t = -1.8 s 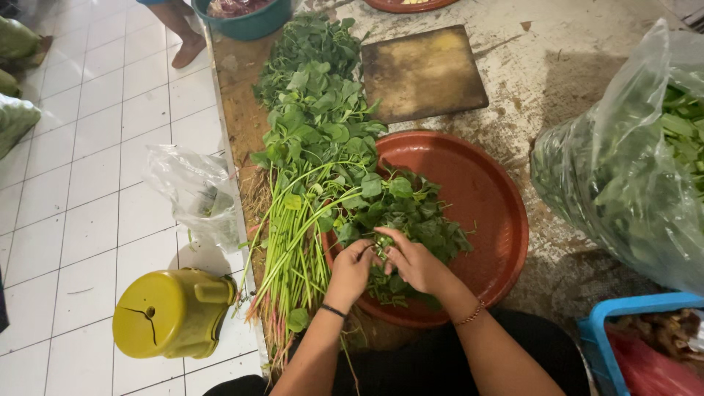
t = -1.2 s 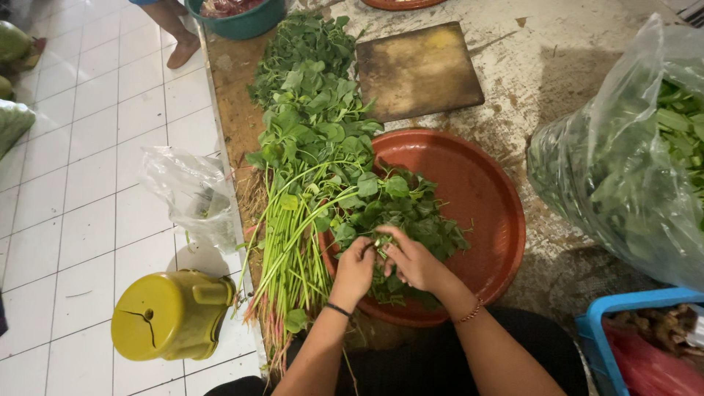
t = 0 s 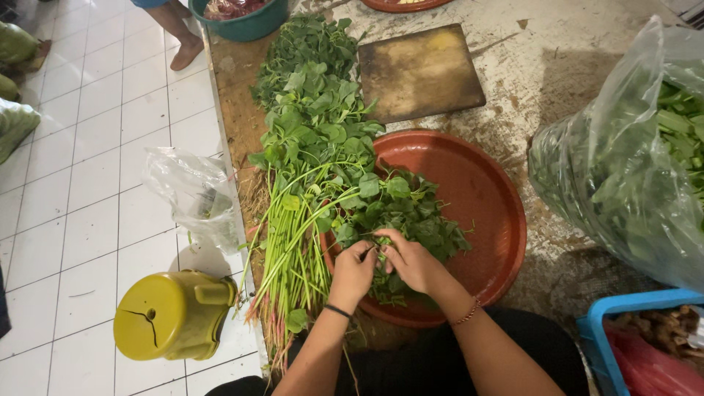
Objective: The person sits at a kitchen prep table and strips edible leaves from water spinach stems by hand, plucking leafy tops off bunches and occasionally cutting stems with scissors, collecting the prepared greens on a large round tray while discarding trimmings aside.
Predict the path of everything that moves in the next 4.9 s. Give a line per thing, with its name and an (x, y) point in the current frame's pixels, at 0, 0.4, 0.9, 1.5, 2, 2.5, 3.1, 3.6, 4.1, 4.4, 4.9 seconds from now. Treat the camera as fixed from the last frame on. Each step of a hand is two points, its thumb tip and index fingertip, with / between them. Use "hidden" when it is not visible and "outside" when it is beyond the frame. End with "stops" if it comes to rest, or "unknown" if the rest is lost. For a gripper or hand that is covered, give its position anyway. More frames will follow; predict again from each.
short green spinach stem bundle: (380, 247) (384, 245) (383, 246) (386, 248) (396, 253) (383, 247) (385, 242) (385, 244) (384, 242) (387, 246) (389, 246)
left hand: (375, 249)/(378, 255) (378, 251)/(385, 251) (379, 255)/(385, 239) (379, 255)/(385, 246) (390, 262)/(397, 254) (377, 249)/(382, 255) (379, 252)/(382, 249) (380, 250)/(386, 247) stops
right hand: (385, 247)/(377, 233) (391, 241)/(384, 235) (391, 243)/(388, 234) (390, 241)/(391, 238) (394, 234)/(395, 237) (388, 248)/(380, 238) (392, 239)/(389, 234) (391, 243)/(387, 236) (391, 240)/(384, 232) (391, 238)/(391, 243) (394, 237)/(395, 243)

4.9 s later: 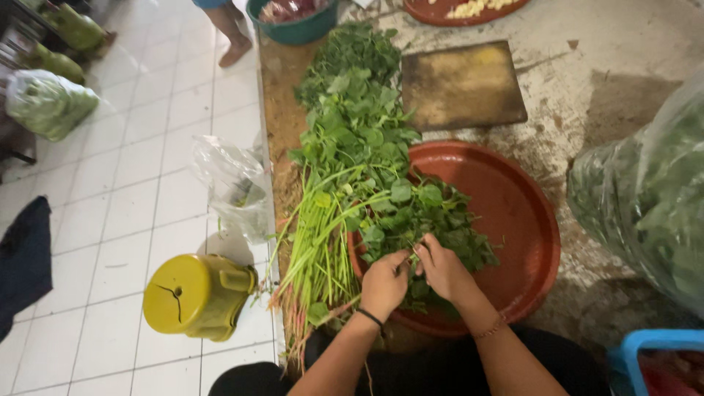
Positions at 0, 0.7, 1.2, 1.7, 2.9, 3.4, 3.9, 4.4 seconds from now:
short green spinach stem bundle: (414, 254) (403, 258) (347, 247) hidden hidden hidden hidden hidden
blue-handled knife: hidden hidden hidden hidden hidden (461, 272) (451, 267) (441, 263)
thick leafy spinach stalk: hidden hidden hidden (346, 216) (334, 198) (325, 224) (331, 238) (323, 236)
left hand: (406, 260)/(411, 250) (400, 257)/(405, 260) (357, 243)/(353, 231) (324, 226)/(322, 212) (304, 231)/(305, 220) (278, 281)/(282, 263) (282, 282)/(285, 261) (291, 276)/(293, 258)
right hand: (419, 246)/(419, 253) (413, 257)/(405, 241) (422, 253)/(415, 256) (423, 263)/(416, 258) (412, 259)/(406, 250) (370, 253)/(398, 261) (360, 214)/(383, 198) (373, 269)/(343, 241)

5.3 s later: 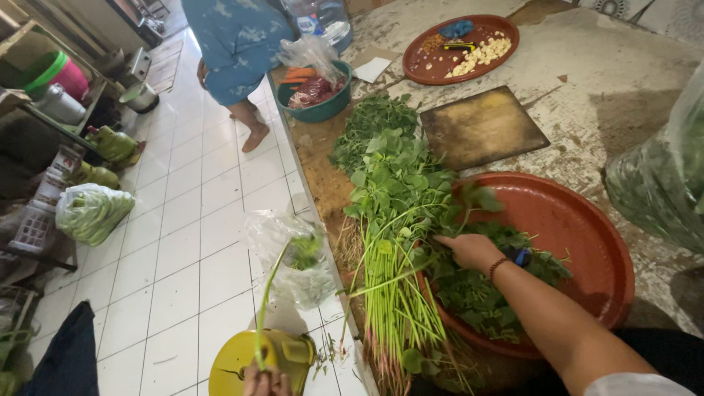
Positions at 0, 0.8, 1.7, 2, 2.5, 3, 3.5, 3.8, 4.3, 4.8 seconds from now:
blue-handled knife: (517, 257) (462, 280) (493, 351) (462, 324) (459, 326) (486, 318) (517, 335) (522, 339) (530, 340) (503, 349)
thick leafy spinach stalk: (268, 286) (433, 295) (436, 299) (439, 305) (431, 304) (456, 306) (461, 306) (463, 311) (395, 271) (454, 298)
left hand: (267, 355)/(262, 332) (385, 364)/(392, 343) (424, 309)/(436, 297) (437, 297)/(447, 310) (435, 286)/(445, 303) (456, 307)/(459, 314) (468, 321)/(467, 318) (483, 338)/(467, 340) (393, 298)/(386, 287) (450, 319)/(444, 319)
right hand: (459, 250)/(431, 234) (458, 213)/(446, 219) (447, 301)/(440, 305) (439, 323)/(445, 337) (454, 335)/(454, 314) (476, 331)/(483, 328) (478, 303)/(474, 293) (480, 309)/(482, 300) (487, 300)/(472, 285) (458, 304)/(452, 291)

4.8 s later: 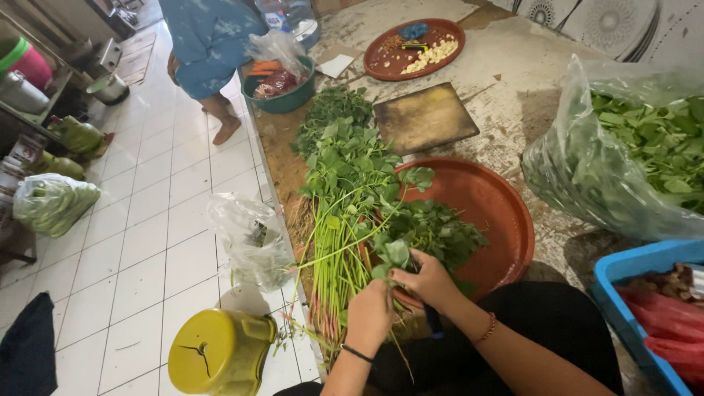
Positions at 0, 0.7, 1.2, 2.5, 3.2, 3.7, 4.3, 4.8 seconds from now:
blue-handled knife: (429, 308) (444, 279) hidden hidden hidden hidden hidden (452, 290)
thick leafy spinach stalk: (392, 267) (398, 275) (391, 274) (399, 268) (401, 263) (407, 261) (413, 264) (414, 265)
left hand: (389, 287)/(385, 288) (401, 282)/(405, 272) (400, 280)/(400, 278) (399, 271)/(402, 275) (397, 265)/(399, 272) (403, 264)/(402, 270) (404, 264)/(404, 265) (415, 272)/(394, 234)
right hand: (392, 271)/(390, 260) (446, 287)/(435, 261) (396, 284)/(379, 265) (406, 271)/(398, 259) (411, 267)/(401, 249) (412, 264)/(412, 255) (421, 253)/(422, 240) (413, 262)/(414, 265)

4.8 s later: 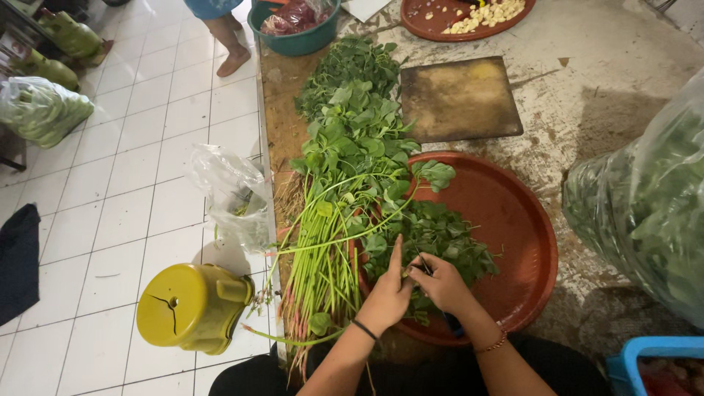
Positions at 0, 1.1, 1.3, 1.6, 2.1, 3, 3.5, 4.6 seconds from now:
thick leafy spinach stalk: (409, 272) (397, 271) (397, 270) (402, 270) (404, 257) (395, 259) (401, 265) (400, 265)
left hand: (409, 281)/(395, 234) (392, 268)/(399, 268) (393, 269)/(401, 272) (400, 268)/(401, 277) (399, 269)/(398, 253) (388, 265)/(390, 263) (397, 267)/(401, 275) (396, 271)/(402, 275)
right hand: (409, 268)/(410, 271) (404, 276)/(391, 246) (405, 274)/(393, 257) (407, 269)/(405, 259) (416, 263)/(411, 249) (427, 257)/(421, 231) (409, 270)/(403, 257) (411, 267)/(399, 251)

